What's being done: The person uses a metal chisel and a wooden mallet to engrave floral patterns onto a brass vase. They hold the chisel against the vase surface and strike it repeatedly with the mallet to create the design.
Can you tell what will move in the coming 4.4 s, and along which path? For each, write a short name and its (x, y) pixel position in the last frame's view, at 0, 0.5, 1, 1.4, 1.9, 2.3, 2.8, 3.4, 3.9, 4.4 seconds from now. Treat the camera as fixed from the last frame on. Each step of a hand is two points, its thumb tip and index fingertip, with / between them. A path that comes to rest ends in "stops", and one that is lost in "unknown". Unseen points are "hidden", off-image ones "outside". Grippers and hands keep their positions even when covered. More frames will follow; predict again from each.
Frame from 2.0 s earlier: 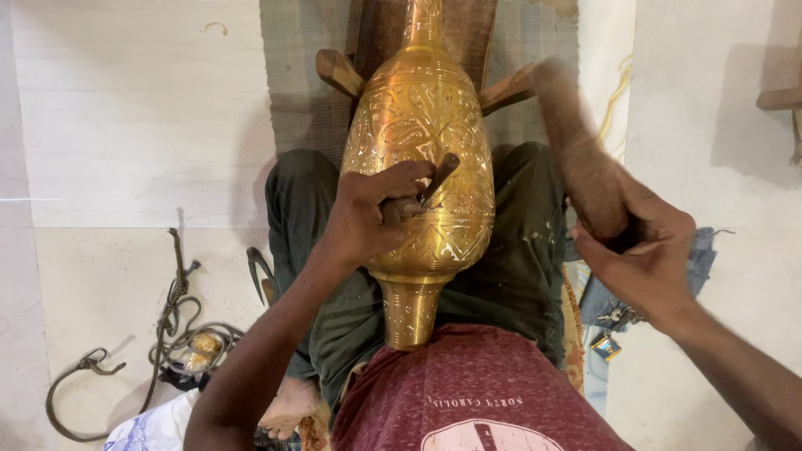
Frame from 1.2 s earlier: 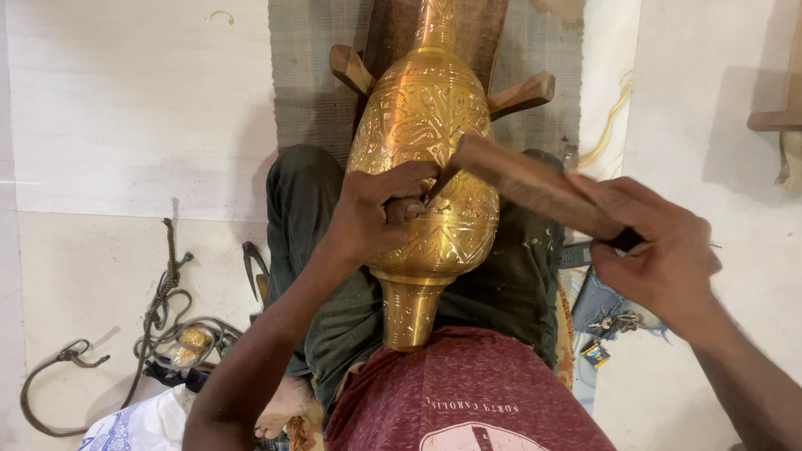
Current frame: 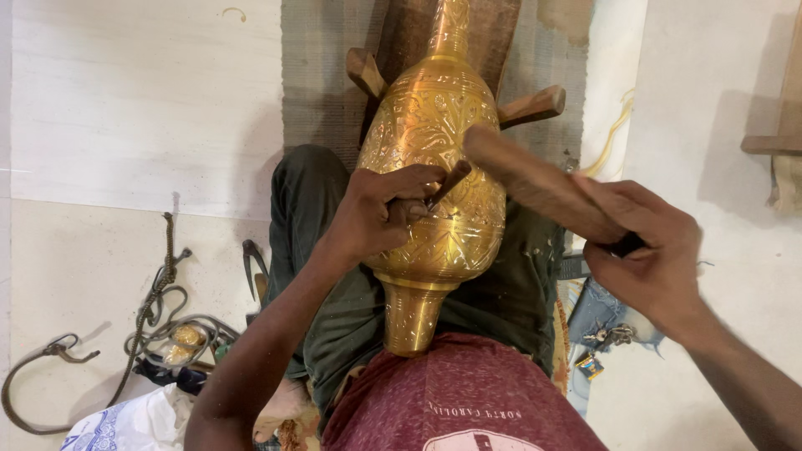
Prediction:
small metal chisel: (449, 183) (448, 185) (442, 183) (442, 183) (446, 186) (444, 183) (439, 180) (444, 184) (438, 190) (396, 171)
flat wooden mallet: (546, 187) (547, 184) (598, 155) (580, 194) (562, 189) (573, 170) (553, 177) (555, 169) (533, 183) (641, 223)
left hand: (403, 222)/(434, 174) (405, 222)/(436, 173) (406, 214)/(429, 171) (405, 221)/(428, 168) (412, 215)/(433, 177) (414, 213)/(435, 175) (412, 213)/(428, 167) (408, 213)/(431, 173) (408, 215)/(430, 183) (407, 206)/(397, 160)
right hand: (587, 248)/(578, 176) (600, 250)/(593, 173) (596, 242)/(591, 169) (584, 242)/(586, 164) (601, 255)/(580, 183) (597, 242)/(578, 166) (593, 228)/(576, 161) (596, 235)/(576, 167) (590, 225)/(572, 155) (567, 255)/(577, 246)

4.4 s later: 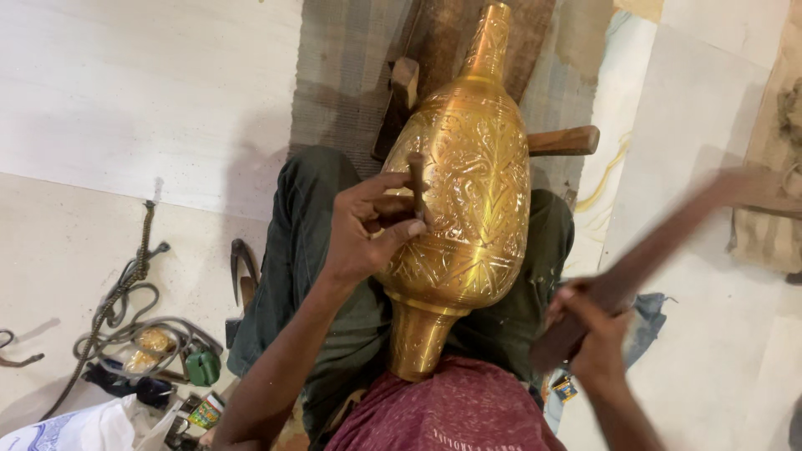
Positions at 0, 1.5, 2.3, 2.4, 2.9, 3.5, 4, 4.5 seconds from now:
small metal chisel: (417, 188) (442, 224) (446, 221) (450, 209) (447, 204) (450, 215) (436, 224) (438, 207)
flat wooden mallet: (639, 266) (488, 195) (486, 192) (508, 147) (492, 174) (504, 135) (468, 189) (493, 132)
left hand: (424, 226)/(420, 177) (425, 217)/(449, 213) (420, 223)/(443, 215) (424, 223)/(438, 210) (415, 219)/(437, 202) (413, 226)/(438, 212) (420, 219)/(437, 216) (408, 219)/(427, 205)
right hand: (567, 288)/(574, 279) (574, 259)/(584, 224) (569, 252)/(579, 222) (561, 237)/(578, 210) (570, 250)/(581, 219) (572, 249)/(573, 210) (569, 247)/(570, 210) (565, 243)/(572, 203)

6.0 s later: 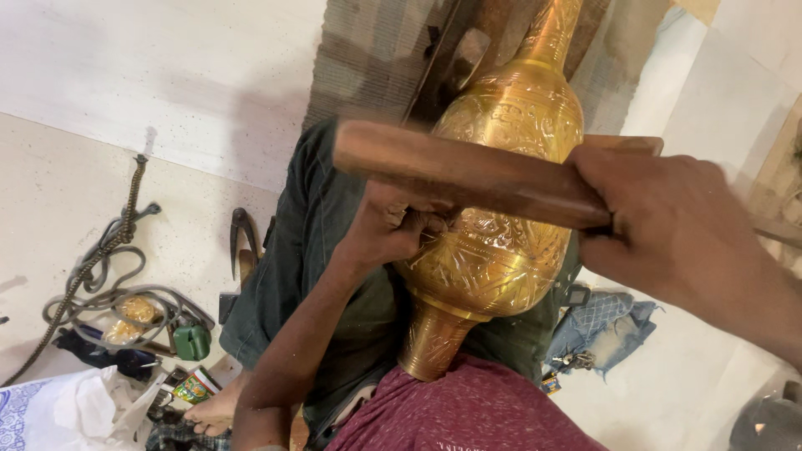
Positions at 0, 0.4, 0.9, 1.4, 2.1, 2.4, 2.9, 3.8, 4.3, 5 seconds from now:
small metal chisel: (452, 218) (452, 214) (449, 205) (451, 189) (448, 196) (446, 189) (443, 186) (438, 184) (438, 182) (338, 148)
flat wooden mallet: (470, 174) (472, 169) (469, 158) (486, 108) (479, 149) (463, 104) (490, 79) (491, 67) (455, 83) (578, 72)
left hand: (436, 207)/(456, 203) (428, 206)/(452, 200) (426, 205)/(446, 192) (425, 212)/(446, 181) (423, 208)/(447, 176) (428, 215)/(444, 190) (424, 214)/(439, 183) (425, 210)/(435, 172) (422, 209)/(431, 169) (360, 172)/(347, 150)
right hand: (590, 230)/(596, 195) (594, 234)/(600, 200) (580, 227)/(585, 188) (585, 226)/(589, 196) (592, 211)/(599, 170) (567, 191)/(591, 161) (564, 193)/(573, 162) (551, 174)/(563, 143) (556, 185)/(561, 157) (584, 151)/(607, 143)

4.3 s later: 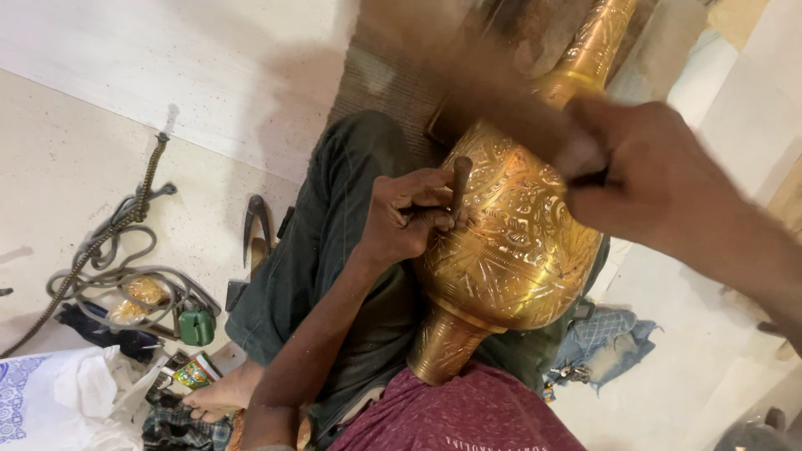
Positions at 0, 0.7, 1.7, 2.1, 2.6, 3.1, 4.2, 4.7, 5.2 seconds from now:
engraved brass vase: (514, 190) (514, 190) (504, 198) (512, 207) (686, 322) (767, 388) hidden hidden hidden
small metal chisel: (460, 187) (362, 142) (366, 293) (354, 274) (354, 277) (355, 236) (597, 166) hidden hidden
flat wooden mallet: (489, 88) (617, 88) (594, 212) (595, 204) stops
wooden stand with pegs: (533, 31) (533, 31) (533, 31) (533, 31) (533, 31) (533, 31) (558, 62) (553, 90) (545, 132)
left hand: (440, 211)/(455, 173) (381, 169)/(370, 145) (399, 313)/(360, 282) (384, 296)/(365, 265) (376, 298)/(374, 275) (378, 253)/(356, 205) outside unknown
right hand: (582, 202)/(590, 174) (617, 171)/(642, 165) (565, 263)/(605, 247) (413, 307)/(404, 331) (462, 330)/(526, 344) (726, 320)/outside (574, 109)/(596, 109) (594, 114)/(592, 138) (527, 188)/(543, 189)

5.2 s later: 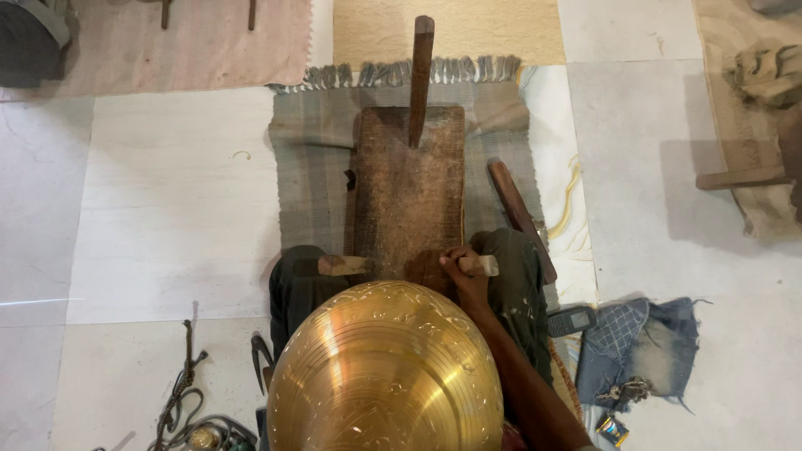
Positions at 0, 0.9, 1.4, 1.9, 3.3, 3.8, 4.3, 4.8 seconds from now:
engraved brass vase: (386, 376) hidden hidden hidden (408, 258) stops
flat wooden mallet: (521, 219) (521, 219) (521, 219) (521, 219) (546, 217) (434, 351) outside (418, 360)
wooden stand with pegs: (410, 200) (455, 189) (480, 183) (455, 166) (457, 177) stops
right hand: (432, 240)/(445, 235) (435, 300)/(409, 302) (446, 305)/(405, 311) (450, 315)/(419, 310) (553, 240)/(543, 249) (565, 367)/(550, 327) (561, 395)/(550, 337) (561, 404)/(539, 337)

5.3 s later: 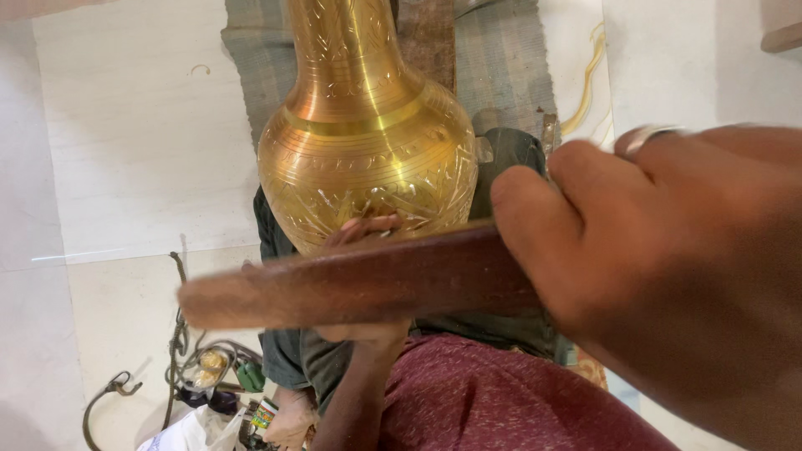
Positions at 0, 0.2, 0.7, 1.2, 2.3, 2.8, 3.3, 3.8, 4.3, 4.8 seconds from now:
small metal chisel: hidden hidden hidden hidden hidden hidden hidden hidden (466, 204) (509, 235)
flat wooden mallet: (370, 278) (364, 273) (365, 268) (357, 289) (318, 311) (350, 279) (377, 243) (398, 217) (550, 231) (625, 249)
left hand: (379, 273)/(369, 227) (387, 254)/(380, 226) (399, 280)/(381, 231) (405, 256)/(392, 222) (402, 252)/(386, 217) (415, 242)/(407, 217) (424, 240)/(405, 202) (361, 218)/(335, 210) (398, 217)/(447, 182) (427, 213)/(505, 206)
right hand: (517, 271)/(515, 203) (532, 286)/(542, 215) (517, 259)/(530, 205) (541, 277)/(555, 229) (554, 277)/(550, 205) (549, 267)/(566, 217) (517, 253)/(539, 180) (587, 251)/(599, 220) (502, 301)/(514, 298) (540, 302)/(555, 293)

